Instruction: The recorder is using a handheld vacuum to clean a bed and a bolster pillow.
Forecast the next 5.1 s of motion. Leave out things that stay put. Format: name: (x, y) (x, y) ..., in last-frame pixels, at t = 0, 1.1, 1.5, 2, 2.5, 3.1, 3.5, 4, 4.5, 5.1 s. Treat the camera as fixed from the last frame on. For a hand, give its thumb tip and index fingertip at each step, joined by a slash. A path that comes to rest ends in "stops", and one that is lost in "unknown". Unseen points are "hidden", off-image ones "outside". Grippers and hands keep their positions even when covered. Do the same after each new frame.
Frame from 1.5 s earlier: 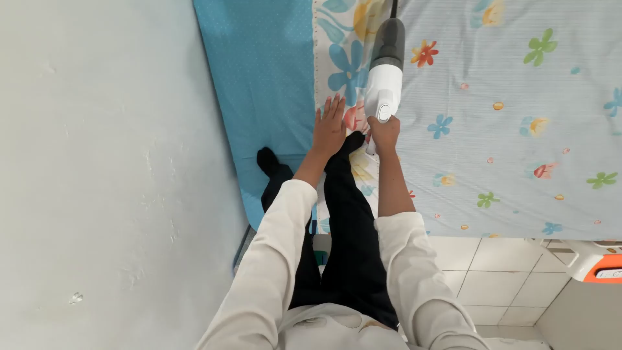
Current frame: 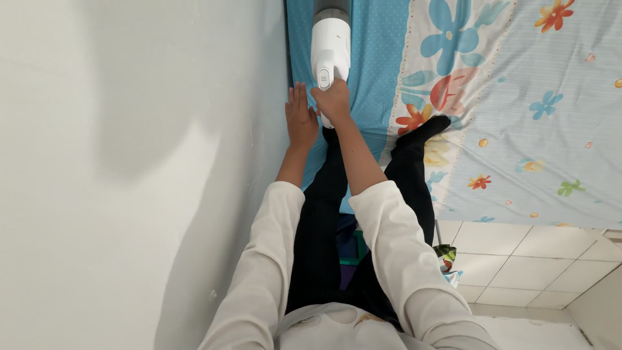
white and gray handheld vacuum: (331, 29) (390, 51) (455, 55) (542, 68) (528, 81) (459, 79) (399, 70) (343, 67) (309, 80) (332, 92)
left hand: (309, 108)/(303, 83) (339, 114)/(338, 88) (383, 119)/(387, 94) (437, 133)/(446, 108) (449, 143)/(457, 118) (403, 138)/(406, 115) (358, 133)/(354, 110) (313, 129)/(310, 108) (300, 133)/(294, 114) (317, 135)/(302, 118)
right hand: (315, 90)/(317, 92) (379, 106)/(382, 106) (440, 109)/(440, 107) (512, 117)/(512, 118) (497, 129)/(496, 129) (430, 127)/(429, 128) (375, 121)/(377, 120) (326, 119)/(329, 122) (307, 132)/(310, 132) (339, 139)/(342, 138)

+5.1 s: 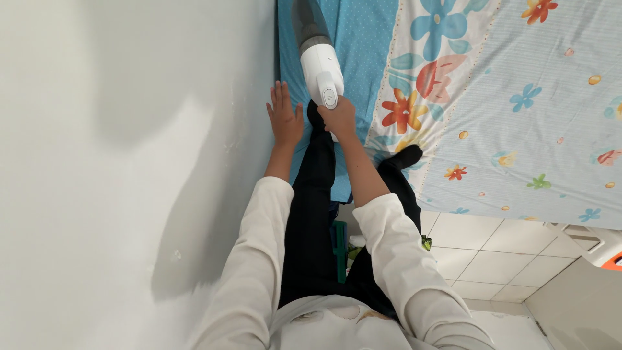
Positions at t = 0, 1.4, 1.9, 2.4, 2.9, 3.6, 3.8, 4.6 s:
white and gray handheld vacuum: (318, 54) (485, 88) (504, 104) (441, 106) (375, 99) (305, 99) (298, 99) (393, 117)
left hand: (299, 104)/(284, 83) (408, 138)/(403, 117) (431, 149)/(428, 127) (388, 150)/(379, 131) (329, 151)/(323, 131) (291, 148)/(285, 130) (287, 149)/(283, 130) (344, 155)/(344, 136)
right hand: (322, 107)/(325, 108) (466, 133)/(465, 134) (478, 145)/(476, 145) (414, 145)/(415, 143) (351, 141)/(353, 135) (295, 145)/(297, 145) (295, 144)/(298, 143) (385, 160)/(387, 159)

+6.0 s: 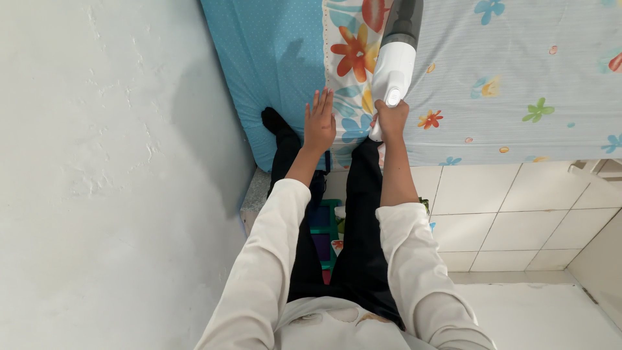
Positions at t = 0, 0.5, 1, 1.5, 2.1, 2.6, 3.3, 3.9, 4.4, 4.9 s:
white and gray handheld vacuum: (398, 52) (327, 59) (261, 68) (235, 86) (266, 84) (334, 82) (411, 87) (411, 91) (380, 99) (324, 107)
left hand: (331, 115)/(331, 90) (288, 115)/(282, 93) (247, 122)/(236, 103) (229, 127)/(217, 107) (258, 129)/(250, 111) (309, 128)/(302, 107) (368, 136)/(364, 111) (369, 135)/(361, 112) (338, 141)/(327, 120) (307, 144)/(294, 126)
right hand: (377, 102)/(381, 101) (309, 110)/(311, 109) (252, 119)/(256, 119) (237, 136)/(242, 136) (278, 131)/(284, 130) (337, 131)/(340, 132) (404, 133)/(408, 133) (397, 135)/(399, 136) (361, 143)/(362, 144) (314, 152)/(317, 151)

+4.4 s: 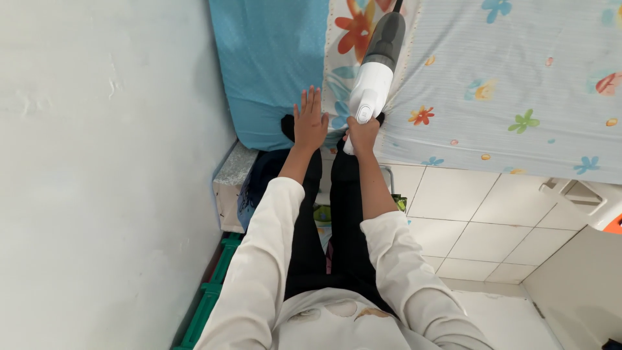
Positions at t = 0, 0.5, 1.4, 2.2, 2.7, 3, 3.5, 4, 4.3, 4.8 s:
white and gray handheld vacuum: (375, 72) (315, 71) (279, 75) (247, 73) (255, 55) (262, 34) (267, 48) (265, 89) (268, 115) (275, 153)
left hand: (325, 114)/(317, 88) (291, 112)/(280, 89) (256, 117)/(243, 98) (244, 120)/(230, 102) (256, 116)/(241, 99) (281, 112)/(263, 97) (310, 103)/(287, 99) (313, 113)/(292, 109) (310, 137)/(292, 134) (309, 157)/(290, 155)
right hand: (349, 118)/(350, 119) (298, 119)/(301, 120) (268, 124)/(271, 126) (251, 125)/(255, 125) (276, 101)/(280, 90) (294, 78)/(298, 69) (308, 73)/(307, 62) (305, 109)/(310, 105) (305, 133)/(306, 127) (312, 167)/(313, 162)

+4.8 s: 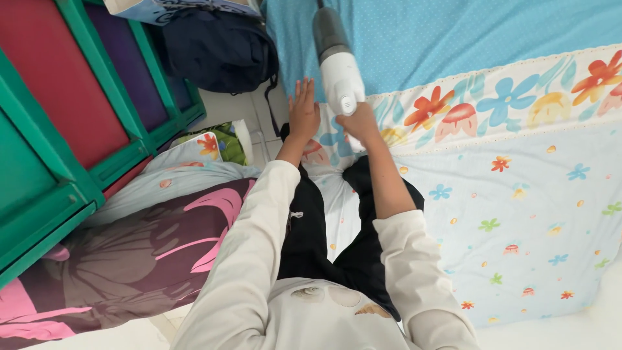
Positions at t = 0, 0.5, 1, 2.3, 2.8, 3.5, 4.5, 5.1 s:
white and gray handheld vacuum: (339, 63) (324, 75) (357, 73) (432, 78) (367, 102) (339, 125) (443, 119) (389, 135)
left hand: (315, 104)/(312, 78) (304, 108)/(299, 85) (314, 114)/(314, 90) (374, 111)/(377, 85) (333, 127)/(326, 107) (322, 146)/(313, 128) (383, 139)/(389, 118) (351, 153)/(350, 134)
right hand: (339, 119)/(340, 117) (331, 127)/(338, 123) (364, 125)/(368, 127) (412, 123)/(413, 123) (356, 151)/(357, 152) (345, 167)/(349, 161) (426, 158)/(426, 160) (371, 178)/(371, 177)

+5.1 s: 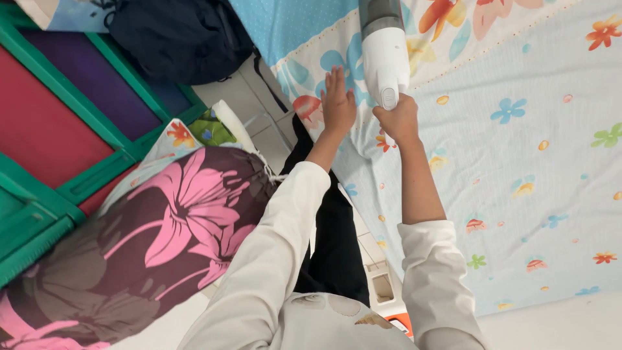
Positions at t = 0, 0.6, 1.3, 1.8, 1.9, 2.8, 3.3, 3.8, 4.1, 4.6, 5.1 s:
white and gray handheld vacuum: (384, 41) (327, 102) (358, 119) (438, 69) (462, 68) (415, 130) (468, 115) (430, 140) (409, 147) (377, 188) (412, 186)
left hand: (350, 90)/(340, 66) (317, 134)/(300, 119) (343, 157)/(335, 138) (379, 124)/(378, 100) (386, 120)/(387, 94) (374, 151)/(375, 129) (378, 149)/(381, 127) (377, 156)/(380, 135) (355, 169)/(353, 150) (350, 200)/(341, 185) (386, 212)/(380, 198)
right hand: (379, 110)/(380, 109) (344, 155)/(348, 153) (380, 169)/(384, 161) (440, 132)/(444, 130) (458, 128)/(461, 127) (402, 186)/(403, 183) (446, 165)/(452, 162) (405, 188)/(408, 185) (392, 199)/(395, 196) (382, 234)/(384, 226) (420, 230)/(425, 222)

